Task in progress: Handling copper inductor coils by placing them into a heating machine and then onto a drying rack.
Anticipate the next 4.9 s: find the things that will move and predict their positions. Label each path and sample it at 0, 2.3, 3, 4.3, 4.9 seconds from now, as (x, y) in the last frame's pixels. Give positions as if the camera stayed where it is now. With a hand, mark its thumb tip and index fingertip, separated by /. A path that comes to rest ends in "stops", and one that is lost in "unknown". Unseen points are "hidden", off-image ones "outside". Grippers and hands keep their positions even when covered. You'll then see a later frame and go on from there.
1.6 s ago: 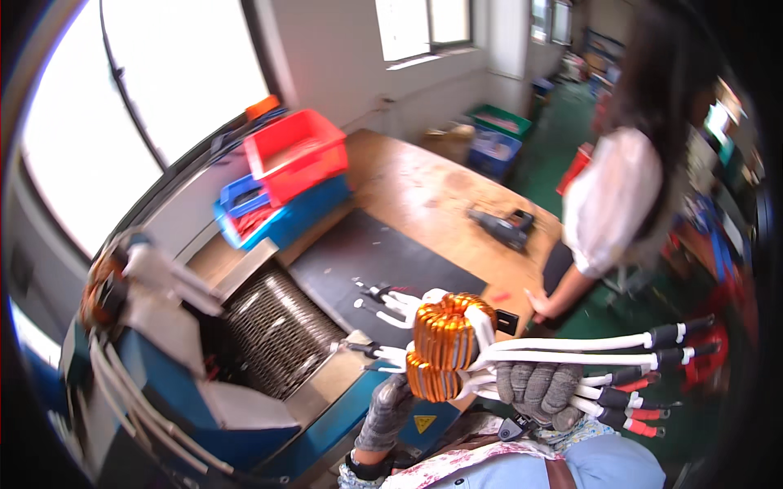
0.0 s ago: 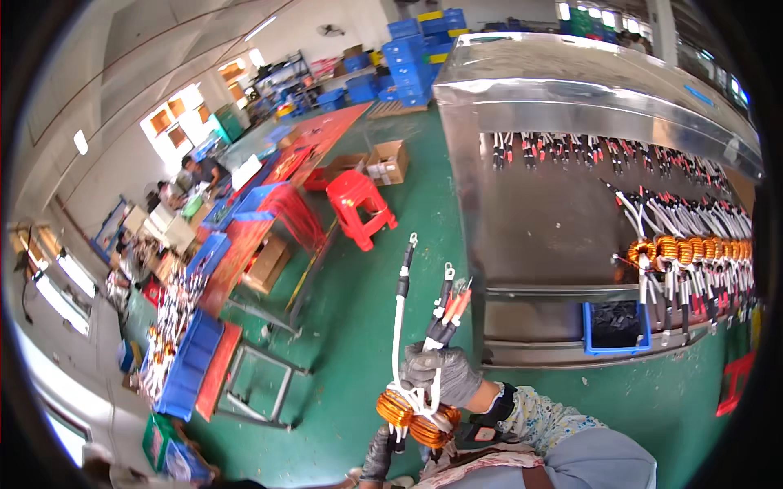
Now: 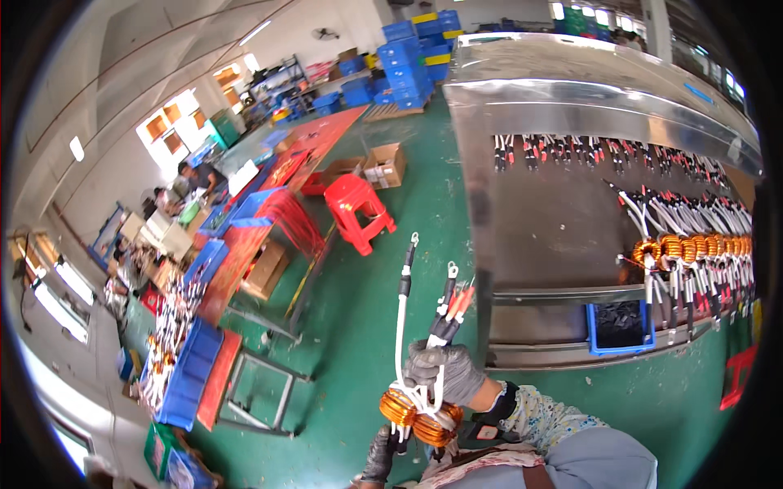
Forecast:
pair of copper coils with white leads: (418, 418) (518, 187) (518, 183) hidden hidden
left hand: (382, 428)/(399, 429) (453, 213)/(465, 216) (406, 272)/(419, 271) (477, 472)/(486, 476) outside
right hand: (429, 354)/(430, 360) (517, 193)/(538, 202) (505, 200)/(537, 193) (449, 480)/(454, 482) outside

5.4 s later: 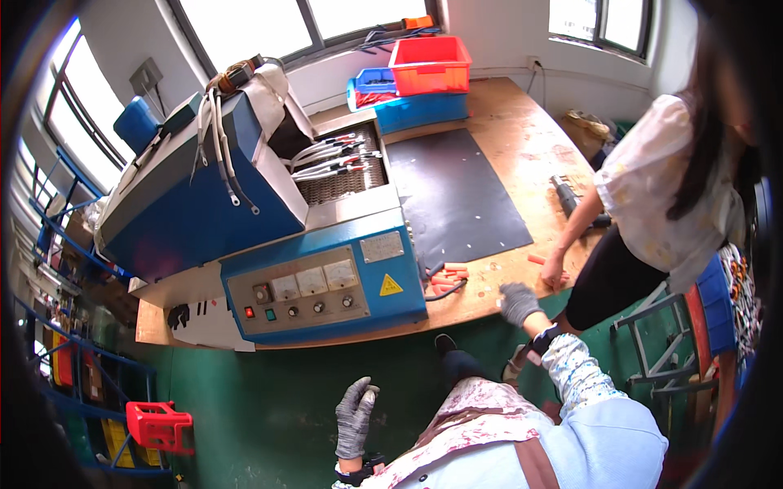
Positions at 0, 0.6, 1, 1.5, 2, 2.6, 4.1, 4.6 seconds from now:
left hand: (372, 395)/(368, 382) (361, 287)/(356, 278) (374, 253)/(374, 242) (372, 242)/(375, 232) (372, 244)/(376, 233) (372, 242)/(375, 232) (361, 182)/(367, 166) (364, 181)/(368, 168)
right hand: (503, 300)/(503, 294) (503, 272)/(499, 262) (472, 292)/(468, 285) (469, 276)/(468, 272) (469, 267)/(468, 264) (456, 255)/(460, 259) (420, 156)/(423, 161) (425, 165)/(424, 178)

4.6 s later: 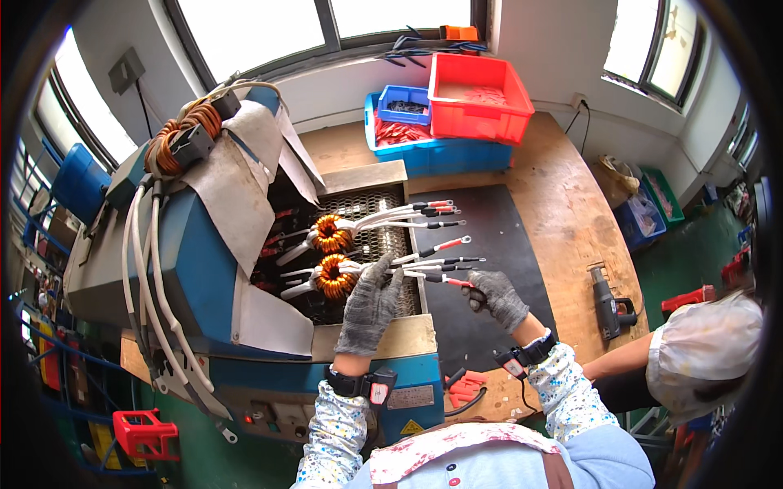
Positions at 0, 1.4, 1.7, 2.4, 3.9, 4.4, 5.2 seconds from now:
pair of copper coils with white leads: (333, 258) (333, 258) (379, 241) (373, 228) hidden hidden hidden
left hand: (389, 285)/(395, 265) (397, 289)/(410, 266) (345, 306)/(371, 290) (354, 325)/(358, 308) outside outside unknown
right hand: (471, 273)/(467, 291) (439, 297)/(435, 289) (424, 263)/(423, 256) (447, 209)/(434, 205) unknown

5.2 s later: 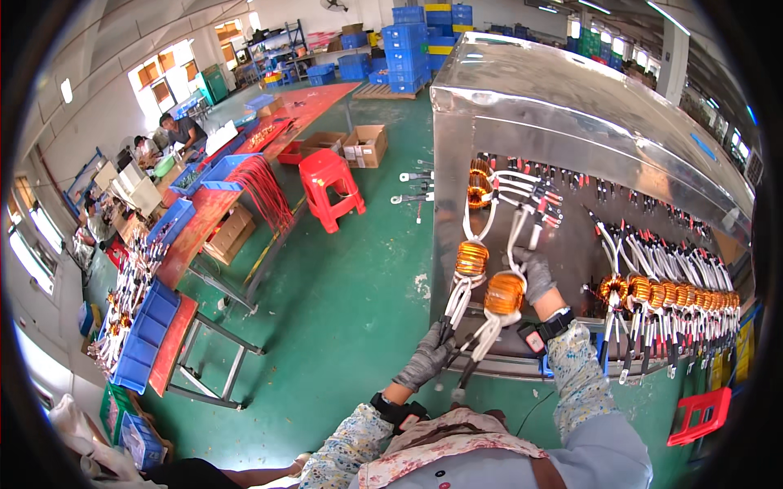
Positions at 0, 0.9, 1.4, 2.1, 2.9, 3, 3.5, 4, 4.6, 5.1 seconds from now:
left hand: (452, 342)/(450, 327) (444, 364)/(444, 353) (377, 463)/(371, 452) outside unknown
right hand: (512, 248)/(508, 252) (509, 242)/(502, 247) (509, 305)/(528, 282) outside unknown

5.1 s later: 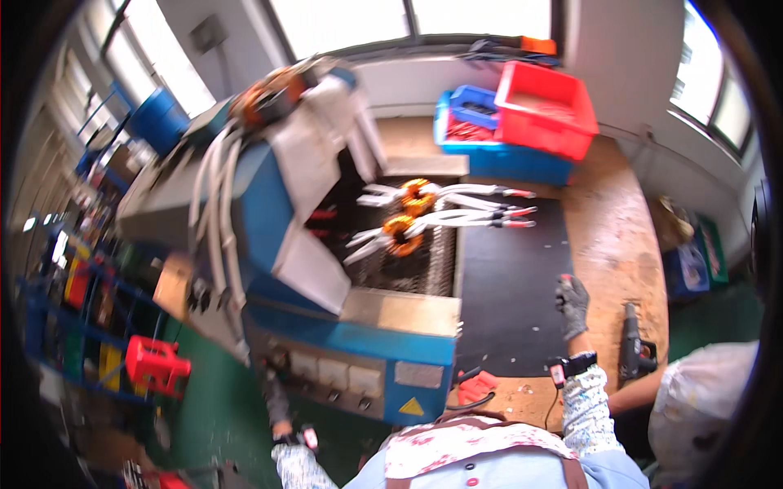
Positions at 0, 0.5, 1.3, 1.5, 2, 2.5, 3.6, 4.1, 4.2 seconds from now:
small red heat-shrink sleeve: (565, 279) (547, 210) (521, 192) (514, 194) stops
dark gray heat gun: (633, 348) (633, 348) (633, 348) (633, 348) (633, 348) (633, 348) (631, 335) (588, 301) (585, 300)
left hand: (271, 372)/(265, 363) (315, 391)/(286, 375) (423, 336)/(387, 295) (424, 335)/(390, 293) (424, 335)/(393, 294) (425, 336)/(394, 294) (421, 332)/(396, 286) stops
right hand: (563, 276)/(559, 278) (545, 211)/(545, 209) (525, 200)/(521, 189) (518, 202)/(515, 191) (512, 196)/(515, 205) (512, 207)/(513, 200) (612, 331)/(636, 333) (597, 318)/(598, 305) (593, 323)/(596, 313)

